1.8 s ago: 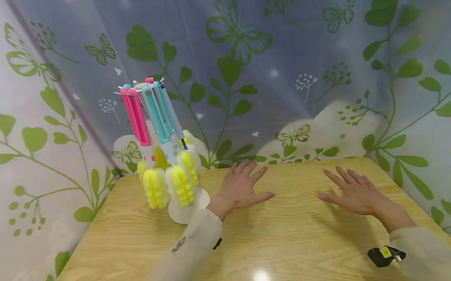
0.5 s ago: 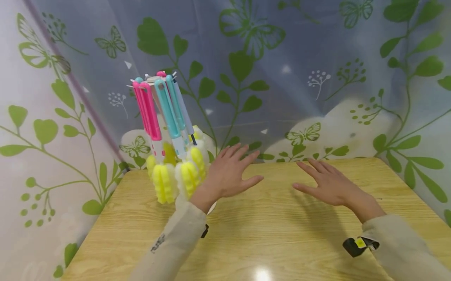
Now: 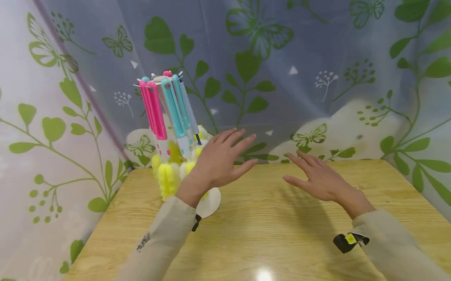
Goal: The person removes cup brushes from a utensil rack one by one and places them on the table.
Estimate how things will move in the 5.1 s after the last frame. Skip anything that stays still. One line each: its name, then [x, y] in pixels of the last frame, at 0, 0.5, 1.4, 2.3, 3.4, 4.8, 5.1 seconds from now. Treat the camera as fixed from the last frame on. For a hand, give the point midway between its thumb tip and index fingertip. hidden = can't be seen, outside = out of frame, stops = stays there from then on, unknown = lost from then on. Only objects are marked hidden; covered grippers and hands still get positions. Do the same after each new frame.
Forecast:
teal-handled yellow sponge brush: [191, 138] [191, 138] [191, 138] [191, 138] [193, 138] [206, 135] [212, 143]
left hand: [253, 149] [242, 127] [183, 74] [177, 83] [176, 85] stops
right hand: [285, 165] [275, 160] unknown

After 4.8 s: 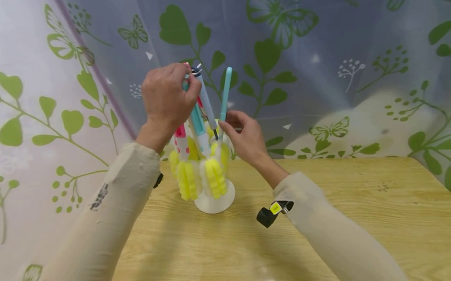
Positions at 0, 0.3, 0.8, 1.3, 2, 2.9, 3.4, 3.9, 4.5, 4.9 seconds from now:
teal-handled yellow sponge brush: [221, 129] [228, 137] [244, 146] [253, 161] [255, 177] [251, 197] [250, 200] [249, 201] [247, 203] [245, 203]
right hand: [221, 122] [228, 129] [243, 138] [252, 149] [253, 161] [248, 180] [248, 184] [248, 186] [250, 184] [253, 182]

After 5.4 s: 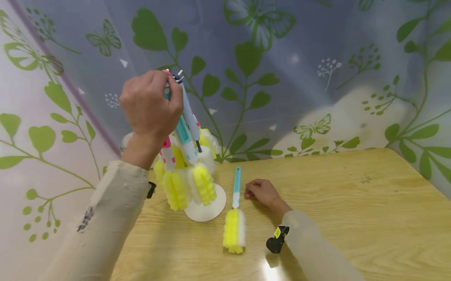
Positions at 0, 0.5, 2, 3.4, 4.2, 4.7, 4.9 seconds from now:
blue-handled white sponge brush: [197, 139] [197, 139] [196, 136] [258, 169] [257, 199] [254, 203] [254, 204]
right hand: [245, 184] [247, 181] [193, 125] [255, 157] [253, 186] [251, 190] [251, 191]

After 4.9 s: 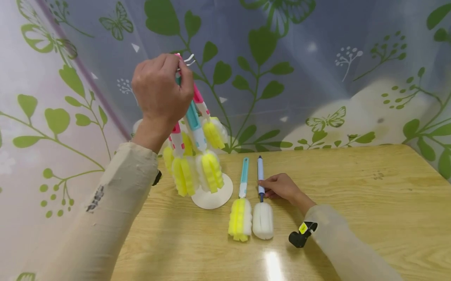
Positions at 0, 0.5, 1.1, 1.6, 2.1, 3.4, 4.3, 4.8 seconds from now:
right hand: [259, 182] [258, 184] [259, 184] [264, 179] [267, 170] [266, 165] [262, 156] [259, 146]

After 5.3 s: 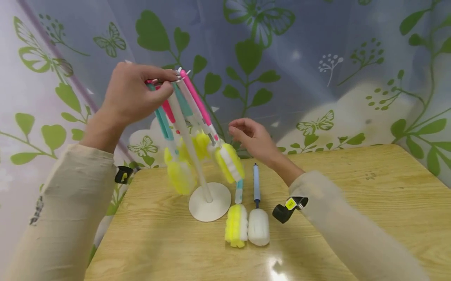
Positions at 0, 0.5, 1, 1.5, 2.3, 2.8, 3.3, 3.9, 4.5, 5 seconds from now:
pink-handled yellow sponge brush: [213, 131] [205, 137] [203, 138] [209, 130] [278, 157] [282, 190] [280, 196] [278, 198] [276, 199] [278, 228]
right hand: [230, 130] [205, 131] [201, 135] [209, 128] [275, 144] [278, 174] [276, 182] [274, 186] [274, 187] [280, 176]

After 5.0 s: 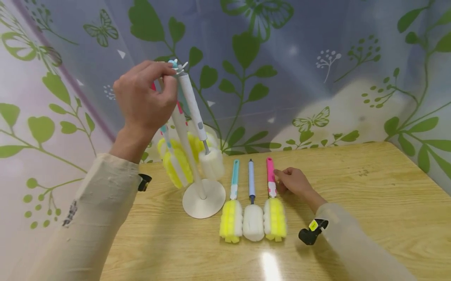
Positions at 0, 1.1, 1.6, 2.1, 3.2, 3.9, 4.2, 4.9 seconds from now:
white-handled white sponge brush: [202, 131] [202, 131] [200, 130] [202, 130] [206, 136] [241, 118] [263, 121] [301, 143]
right hand: [275, 172] [224, 131] [203, 126] [201, 128] [206, 129] [239, 118] [260, 119] [297, 135]

